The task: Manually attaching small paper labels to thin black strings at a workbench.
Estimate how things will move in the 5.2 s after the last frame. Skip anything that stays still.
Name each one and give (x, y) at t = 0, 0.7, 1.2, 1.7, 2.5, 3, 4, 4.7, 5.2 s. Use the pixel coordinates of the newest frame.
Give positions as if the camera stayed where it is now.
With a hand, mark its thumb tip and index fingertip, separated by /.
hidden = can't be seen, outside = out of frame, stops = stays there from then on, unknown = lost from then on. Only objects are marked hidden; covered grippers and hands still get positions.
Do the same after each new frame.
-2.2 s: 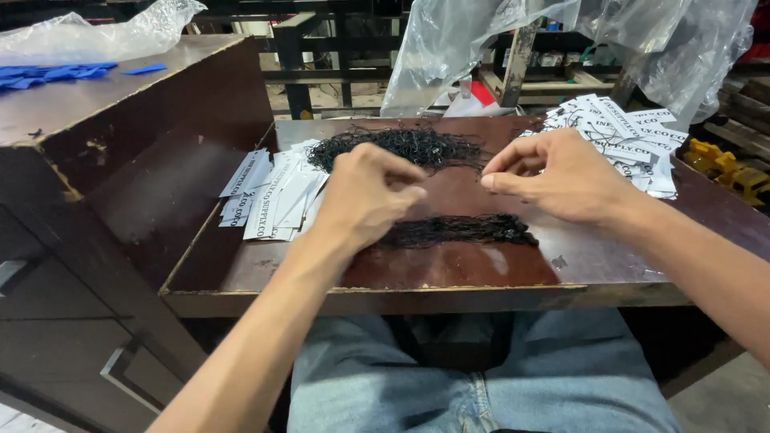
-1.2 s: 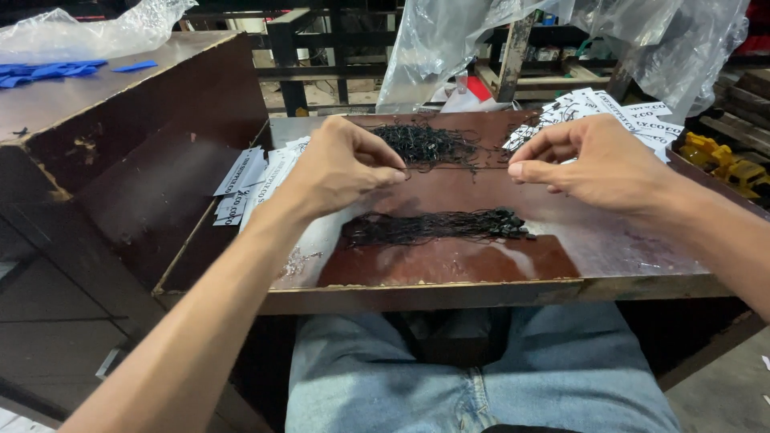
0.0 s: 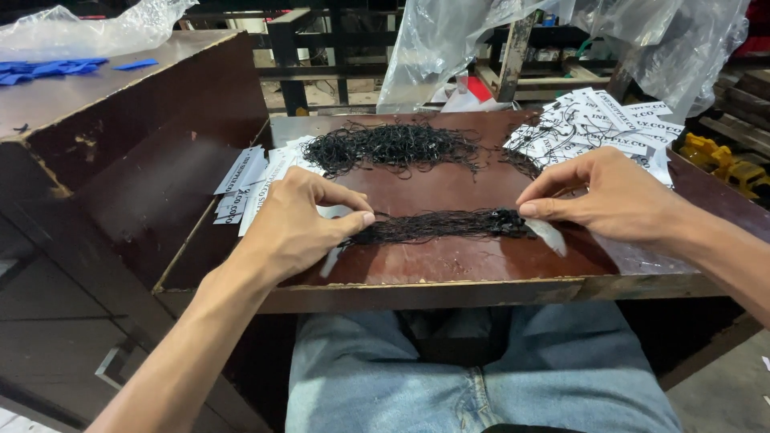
thin black string: hidden hidden hidden (445, 160) (459, 165) (455, 174) (466, 176) (453, 174) (447, 198)
left hand: (371, 215)/(369, 230) (358, 207)/(361, 208) (357, 207)/(361, 211) (357, 204)/(361, 206) (355, 207)/(361, 211) (354, 183)/(360, 192) (447, 188)/(452, 182) (391, 170)/(395, 158) (375, 199)/(381, 206)
right hand: (524, 211)/(518, 213) (456, 158)/(457, 154) (433, 164)/(434, 161) (449, 159)/(451, 159) (478, 162)/(482, 150) (486, 177)/(478, 165) (484, 185)/(480, 179) (521, 189)/(515, 180) (525, 206)/(519, 200)

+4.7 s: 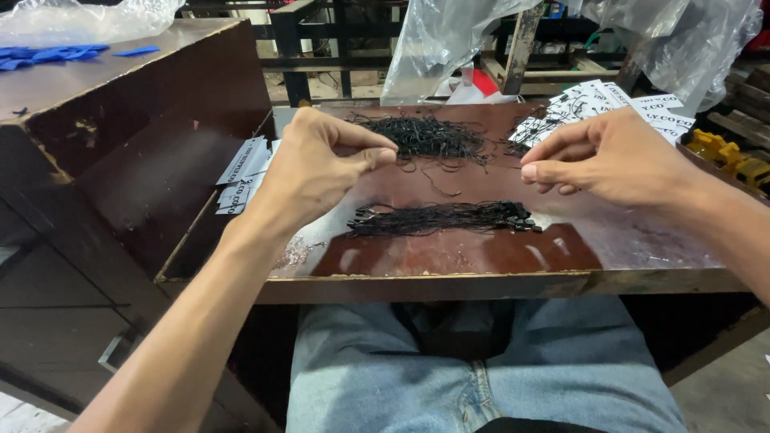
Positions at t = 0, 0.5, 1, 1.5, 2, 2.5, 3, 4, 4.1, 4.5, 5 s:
thin black string: (460, 162) (454, 187) (447, 206) (447, 207) hidden hidden hidden hidden hidden hidden hidden
left hand: (396, 158)/(400, 145) (380, 187)/(386, 195) (369, 210)/(376, 211) (373, 209)/(378, 209) (359, 203)/(364, 193) (356, 205)/(364, 197) (355, 204)/(364, 200) (398, 158)/(402, 163) (419, 150)/(422, 156) (470, 158)/(471, 123) (466, 163)/(467, 154)
right hand: (528, 178)/(523, 170) (533, 197)/(527, 190) (526, 208)/(522, 199) (525, 207)/(522, 204) (493, 167)/(491, 162) (454, 160)/(456, 157) (459, 153)/(456, 144) (496, 132)/(496, 128) (492, 129)/(495, 128) (472, 125)/(476, 125) (476, 120)/(477, 121)

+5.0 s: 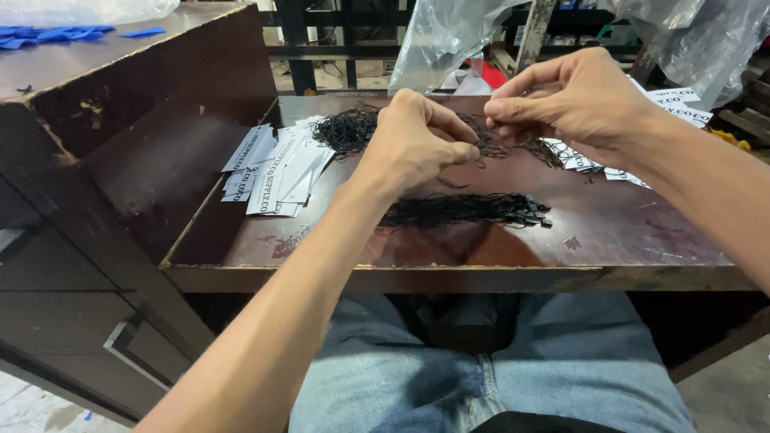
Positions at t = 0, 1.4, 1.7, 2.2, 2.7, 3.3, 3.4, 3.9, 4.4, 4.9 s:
thin black string: (484, 135) (409, 129) (396, 123) (392, 113) (409, 109) (424, 127) (433, 133) (457, 180) (457, 199) hidden
left hand: (477, 155)/(479, 146) (407, 124)/(410, 126) (392, 112)/(399, 117) (387, 94)/(386, 102) (406, 91)/(408, 94) (356, 119)/(362, 121) (360, 131)/(368, 128) (385, 193)/(385, 180) (383, 210)/(382, 194) (368, 165)/(370, 175)
right hand: (489, 110)/(490, 112) (468, 166)/(464, 161) (425, 175)/(424, 173) (429, 145)/(429, 127) (391, 132)/(390, 129) (492, 135)/(484, 140) (509, 139)/(499, 145) (538, 191)/(530, 173) (541, 202)/(526, 184) (440, 154)/(436, 147)

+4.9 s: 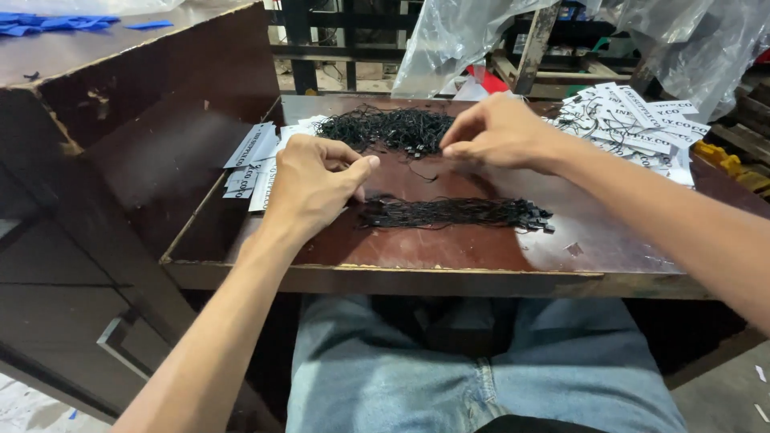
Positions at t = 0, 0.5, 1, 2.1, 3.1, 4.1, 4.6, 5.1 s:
thin black string: hidden (419, 155) (433, 150) (451, 115) (490, 167) (484, 154) (468, 163) (462, 200)
left hand: (374, 166)/(375, 176) (374, 163)/(376, 173) (398, 155)/(396, 157) (383, 124)/(390, 125) (388, 122)/(391, 118) (482, 166)/(478, 154) (411, 174)/(410, 167) (395, 196)/(395, 186)
right hand: (444, 157)/(440, 150) (421, 156)/(420, 152) (442, 153)/(444, 145) (500, 115)/(497, 111) (515, 144)/(509, 140) (494, 145)/(490, 136) (534, 168)/(523, 161) (537, 194)/(520, 194)

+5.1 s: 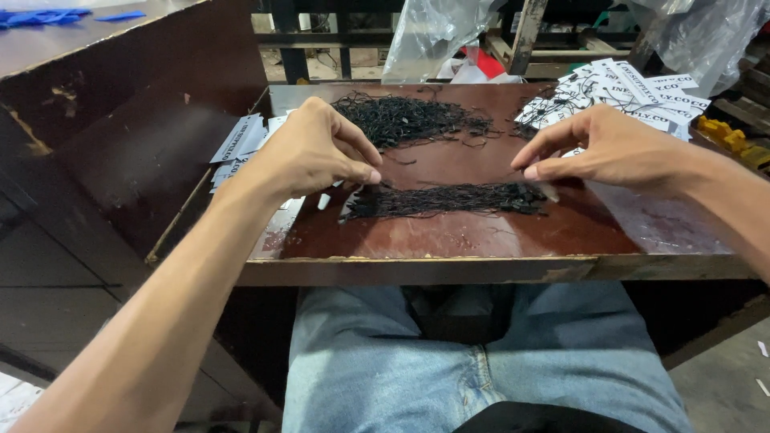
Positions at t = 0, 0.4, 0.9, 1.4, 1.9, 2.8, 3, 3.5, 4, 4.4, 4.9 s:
thin black string: hidden hidden (468, 133) (462, 138) (468, 134) (449, 153) (451, 156) (462, 169) stops
left hand: (383, 182)/(383, 171) (383, 162)/(381, 167) (382, 156)/(378, 163) (444, 161)/(445, 109) (452, 150)/(460, 143) (383, 161)/(385, 157) (385, 162)/(389, 157) (375, 133)/(381, 118) (437, 144)/(444, 136) (382, 122)/(393, 119) (389, 131)/(397, 129)
right hand: (529, 175)/(513, 175) (491, 129)/(490, 129) (475, 131)/(476, 137) (463, 135)/(465, 136) (479, 121)/(470, 117) (521, 158)/(513, 155) (522, 162)/(515, 163) (522, 170)/(513, 169) (513, 166)/(508, 167) (459, 151)/(458, 150) (431, 159)/(438, 163)

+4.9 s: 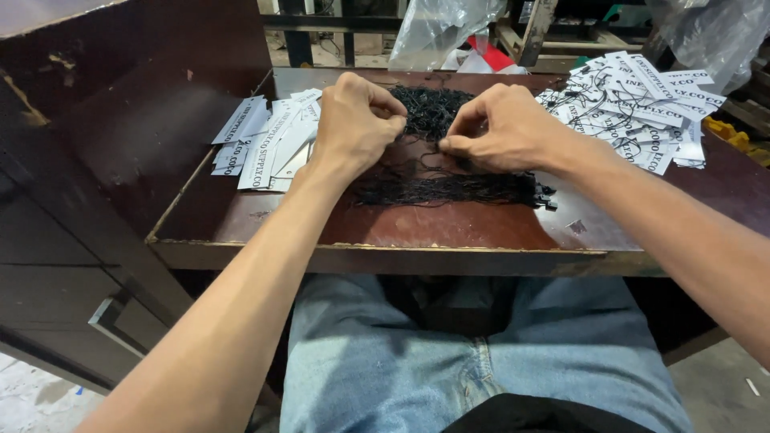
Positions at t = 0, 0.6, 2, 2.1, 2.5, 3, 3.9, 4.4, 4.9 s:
thin black string: (433, 144) (460, 122) (461, 105) (463, 115) (458, 163) hidden hidden hidden hidden
thin black string: hidden hidden hidden hidden hidden hidden (373, 119) (383, 92) (382, 105)
left hand: (398, 117)/(407, 115) (474, 142)/(479, 113) (388, 90)/(392, 88) (385, 110)/(394, 106) (377, 173)/(384, 158) (365, 151)/(373, 141) (351, 153)/(357, 154) (391, 103)/(392, 103) (354, 98)/(353, 109)
right hand: (441, 147)/(448, 152) (465, 118)/(458, 123) (532, 125)/(527, 128) (537, 133)/(533, 134) (542, 162)/(539, 164) (513, 153)/(515, 152) (378, 117)/(376, 114) (382, 80)/(381, 81) (417, 114)/(413, 120)

